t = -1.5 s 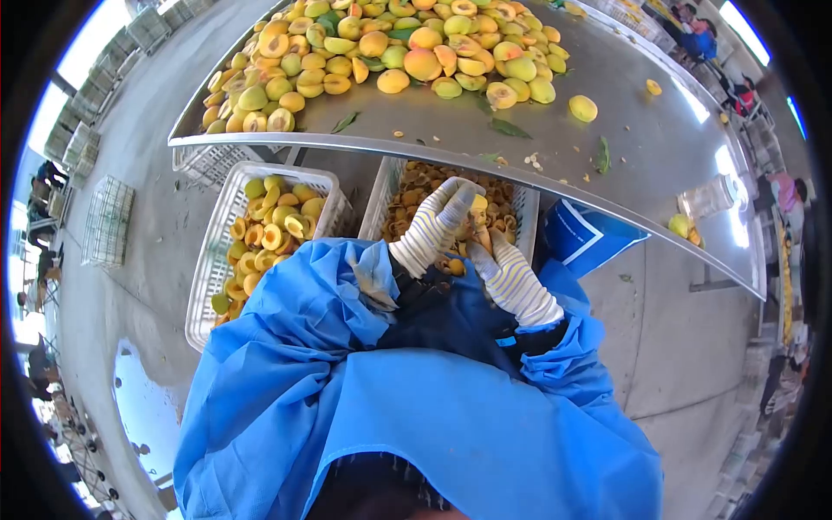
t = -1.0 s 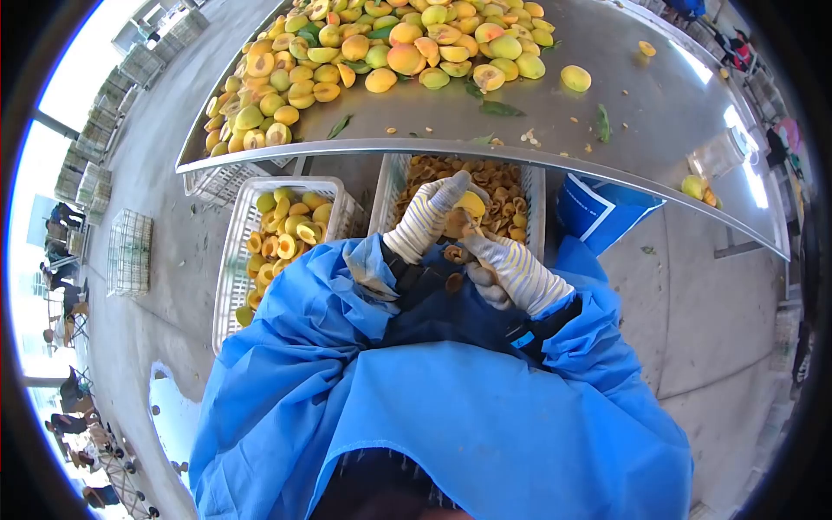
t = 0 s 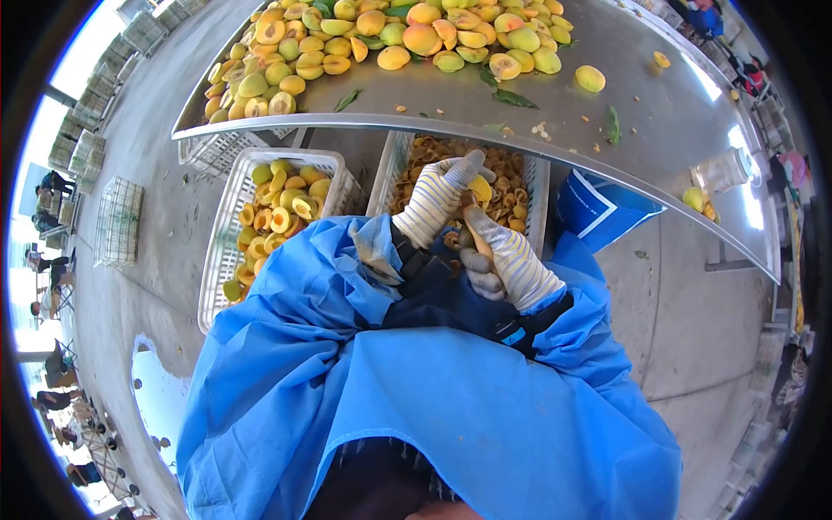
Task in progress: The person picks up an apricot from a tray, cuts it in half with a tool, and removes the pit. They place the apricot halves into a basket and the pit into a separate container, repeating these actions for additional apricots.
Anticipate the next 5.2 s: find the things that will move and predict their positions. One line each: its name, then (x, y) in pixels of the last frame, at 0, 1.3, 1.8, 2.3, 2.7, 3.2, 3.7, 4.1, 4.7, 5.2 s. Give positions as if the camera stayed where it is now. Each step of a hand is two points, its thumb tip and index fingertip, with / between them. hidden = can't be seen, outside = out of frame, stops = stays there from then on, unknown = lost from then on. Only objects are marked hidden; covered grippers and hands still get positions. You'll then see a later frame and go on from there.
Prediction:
wooden-handled pitting tool: (477, 234) (495, 214) (492, 191) (490, 197) (479, 207) (489, 224) (512, 216) (506, 211) (504, 203) (507, 192)
yellow-orange apricot half: hidden hidden (400, 94) (488, 170) (482, 183) (484, 181) (391, 147) hidden hidden hidden
orange apricot half: (393, 57) (393, 57) (393, 57) (393, 57) (393, 57) (393, 57) (393, 57) (393, 57) (409, 62) (480, 171)
left hand: (476, 155)/(488, 178) (330, 56)/(325, 51) (400, 78)/(404, 68) (466, 132)/(497, 156) (459, 133)/(494, 174) (461, 128)/(501, 169) (384, 119)/(398, 125) (371, 77)/(365, 63) (408, 48)/(412, 50) (468, 134)/(487, 141)
right hand: (479, 208)/(468, 244) (492, 232)/(497, 189) (484, 206)/(487, 194) (483, 210)/(500, 205) (470, 222)/(483, 208) (494, 205)/(477, 237) (505, 225)/(514, 204) (504, 225)/(506, 184) (499, 218)/(503, 197) (498, 211)/(512, 194)

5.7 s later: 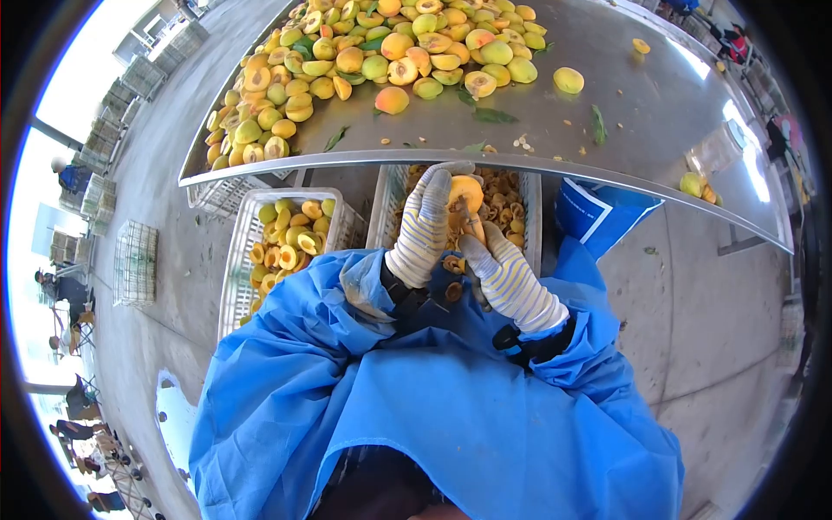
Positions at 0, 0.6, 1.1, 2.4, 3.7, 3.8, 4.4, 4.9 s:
wooden-handled pitting tool: (474, 226) (470, 243) (492, 233) (476, 224) (466, 239) stops
red-blushed apricot half: (391, 100) (391, 100) (391, 100) (465, 202) (458, 203) (458, 195) (454, 193) (461, 196)
left hand: (442, 174)/(465, 170) (442, 165)/(468, 178) (320, 162)/(305, 142) (445, 175)/(470, 177) (435, 163)/(468, 186) (430, 161)/(465, 182) (427, 155)/(463, 175) (450, 168)/(465, 178)
right hand: (465, 240)/(465, 245) (473, 239)/(465, 268) (489, 245)/(499, 219) (472, 245)/(489, 234) (471, 229)/(461, 258) (481, 220)/(467, 250) (476, 220)/(463, 249) (473, 223)/(462, 255)

